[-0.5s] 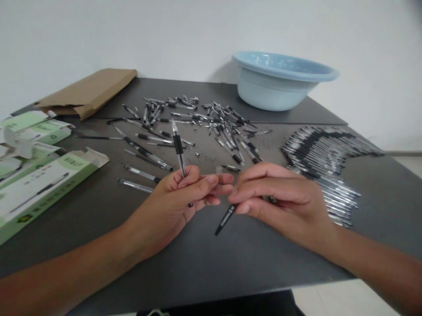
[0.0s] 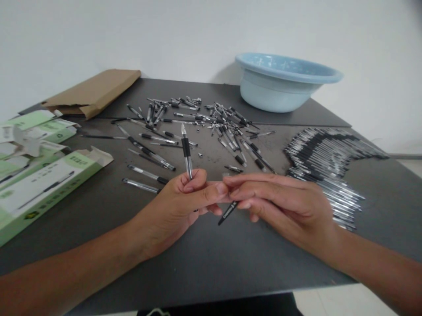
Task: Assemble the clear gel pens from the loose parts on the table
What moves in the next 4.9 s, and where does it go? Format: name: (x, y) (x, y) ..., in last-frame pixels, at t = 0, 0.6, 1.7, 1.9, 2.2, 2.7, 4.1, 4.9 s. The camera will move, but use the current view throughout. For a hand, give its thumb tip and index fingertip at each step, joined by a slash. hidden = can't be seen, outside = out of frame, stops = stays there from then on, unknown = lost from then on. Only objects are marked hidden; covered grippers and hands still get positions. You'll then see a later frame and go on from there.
clear gel pen with black grip: (188, 158) (190, 157) (181, 151) (181, 153) (178, 150) (185, 151) (188, 146) (189, 151)
black pen cap clip: (228, 212) (221, 222) (234, 181) (229, 185) (230, 184) (236, 193) (233, 185) (236, 193)
clear pen cap: (226, 178) hidden hidden hidden hidden (234, 198) (233, 192) (238, 196)
left hand: (228, 186)/(191, 195) (236, 191)/(192, 204) (229, 190)/(188, 198) (229, 192)/(188, 200) (235, 195)/(186, 204) (240, 200)/(187, 209) (236, 197)/(185, 215) unknown
right hand: (242, 208)/(229, 199) (244, 219)/(226, 214) (242, 184)/(241, 171) (239, 187)/(236, 174) (237, 193)/(240, 177) (243, 202)/(246, 183) (248, 204)/(244, 194) (248, 208)/(243, 193)

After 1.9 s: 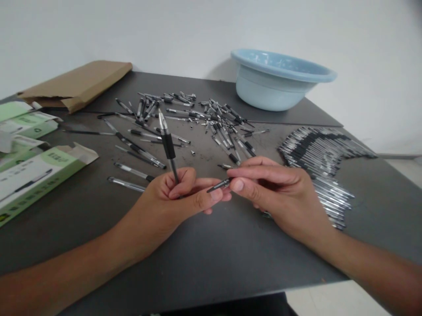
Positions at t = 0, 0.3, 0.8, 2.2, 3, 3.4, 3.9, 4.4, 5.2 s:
clear gel pen with black grip: (169, 151) (164, 148) (173, 148) (175, 144) (177, 149) (178, 151) (168, 151) (171, 175) (170, 156)
black pen cap clip: (219, 185) (220, 185) (227, 194) (224, 186) (227, 193) (234, 196) (233, 189) (231, 200) (229, 192)
left hand: (220, 192)/(177, 201) (225, 195)/(174, 206) (230, 201)/(174, 211) (226, 198)/(171, 218) unknown
right hand: (230, 187)/(227, 174) (228, 194)/(231, 176) (234, 203)/(237, 183) (239, 205)/(235, 195) (239, 209)/(234, 194) (240, 207)/(230, 196) (242, 201)/(234, 195) (241, 213)/(232, 216) (233, 210)/(229, 213)

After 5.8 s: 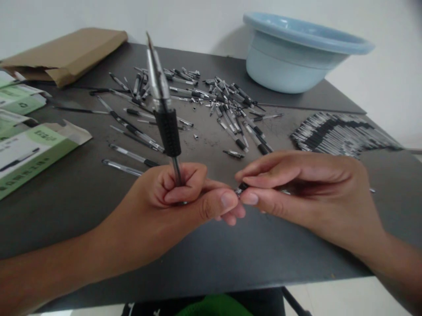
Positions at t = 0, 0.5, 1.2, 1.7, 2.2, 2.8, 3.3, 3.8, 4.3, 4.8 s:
clear gel pen with black grip: (169, 133) (166, 142) (168, 203) (168, 160) (178, 164) (155, 141) (150, 144) (144, 156) (149, 129) (155, 119)
black pen cap clip: (242, 187) (242, 191) (235, 182) (232, 176) (228, 173) (232, 185) (236, 187) (235, 194) (235, 198) (228, 174)
clear pen cap: (238, 191) (238, 194) (229, 184) (228, 179) (224, 174) (229, 182) (231, 186) (233, 187) (235, 188) (226, 172)
left hand: (239, 194)/(174, 211) (235, 198)/(172, 220) (217, 193)/(169, 224) (214, 186)/(170, 207) (214, 183)/(170, 203) (219, 187)/(169, 212) (223, 193)/(168, 220) (223, 195)/(169, 225) (227, 193)/(170, 219) (221, 181)/(167, 204)
right hand: (243, 206)/(249, 187) (242, 209)/(242, 192) (237, 199)/(236, 184) (238, 186)/(234, 173) (236, 180)/(230, 168) (237, 195)/(235, 186) (235, 203)/(243, 189) (233, 204)/(232, 180) (231, 206)/(234, 190) (228, 188)/(227, 155)

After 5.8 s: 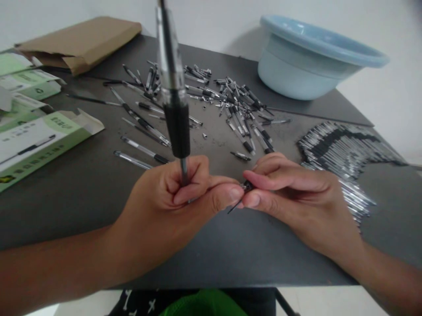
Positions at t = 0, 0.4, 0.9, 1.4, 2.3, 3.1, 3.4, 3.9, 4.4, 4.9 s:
clear gel pen with black grip: (178, 129) (162, 121) (160, 126) (159, 123) (186, 119) (178, 81) (176, 85) (135, 80) (130, 115) (125, 110)
black pen cap clip: (242, 195) (248, 186) (247, 198) (246, 189) (241, 199) (252, 188) (251, 192) (251, 195) stops
clear pen cap: (242, 188) (241, 185) (241, 195) (241, 187) (237, 196) (245, 185) (245, 188) (246, 192) stops
left hand: (236, 189)/(182, 210) (237, 190)/(178, 200) (245, 204)/(176, 203) (239, 197)/(173, 200) (237, 209)/(182, 194) (237, 183)/(176, 167) (237, 180)/(174, 173) (232, 183)/(163, 191) (235, 186)/(162, 201) (235, 191)/(166, 207)
right hand: (241, 203)/(244, 179) (244, 204)/(245, 181) (249, 212)/(249, 214) (253, 204)/(242, 186) (252, 211)/(239, 198) (262, 200)/(253, 184) (258, 208)/(253, 190) (261, 212)/(255, 187) (255, 213)/(253, 189) (256, 214)/(248, 184)

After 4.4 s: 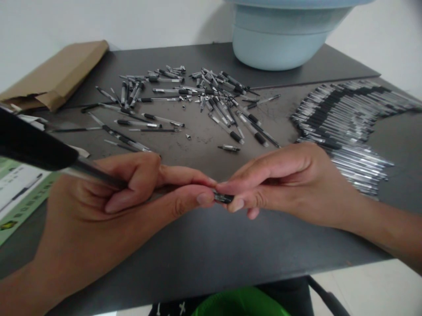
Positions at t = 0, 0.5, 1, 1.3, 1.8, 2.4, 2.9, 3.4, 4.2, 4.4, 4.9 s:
clear gel pen with black grip: (40, 147) (31, 144) (100, 125) (125, 118) (119, 104) (84, 112) (108, 119) (110, 118) (146, 129) (157, 133) (168, 140)
black pen cap clip: (224, 198) (225, 195) (226, 201) (224, 193) (225, 193) (228, 206) (226, 200) (225, 201) (221, 191) (219, 189) (214, 194)
clear pen cap: (219, 197) (220, 194) (218, 197) (220, 192) (220, 192) (223, 204) (222, 199) (222, 200) (218, 191) (217, 188) (213, 191)
right hand: (233, 214)/(221, 190) (235, 215)/(217, 185) (239, 222)/(224, 195) (241, 208)/(221, 187) (246, 210)/(228, 190) (247, 220)/(230, 203) (245, 223)/(230, 201) (243, 217)/(226, 197) (234, 199)/(217, 189) (233, 195)/(217, 184) (235, 195)/(218, 177)

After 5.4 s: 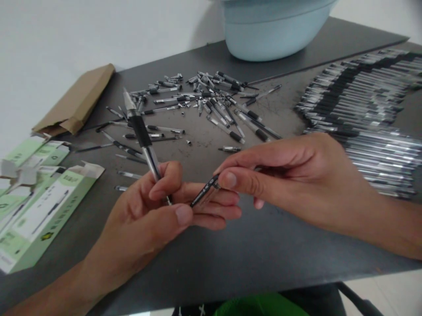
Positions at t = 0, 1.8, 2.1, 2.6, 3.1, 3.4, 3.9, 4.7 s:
clear gel pen with black grip: (145, 142) (137, 150) (145, 152) (152, 151) (151, 154) (160, 155) (159, 158) (160, 159)
black pen cap clip: (205, 190) (221, 193) (219, 194) (220, 194) (220, 193) (220, 203) (223, 211) (218, 199)
clear pen cap: (208, 196) (220, 198) (218, 197) (220, 197) (219, 197) (217, 207) (221, 213) (212, 205)
left hand: (214, 207)/(166, 206) (211, 203)/(159, 207) (212, 203)/(161, 205) (213, 203)/(164, 206) (217, 202)/(168, 207) (221, 207)/(174, 207) (220, 211)/(172, 213) (215, 196)/(174, 208)

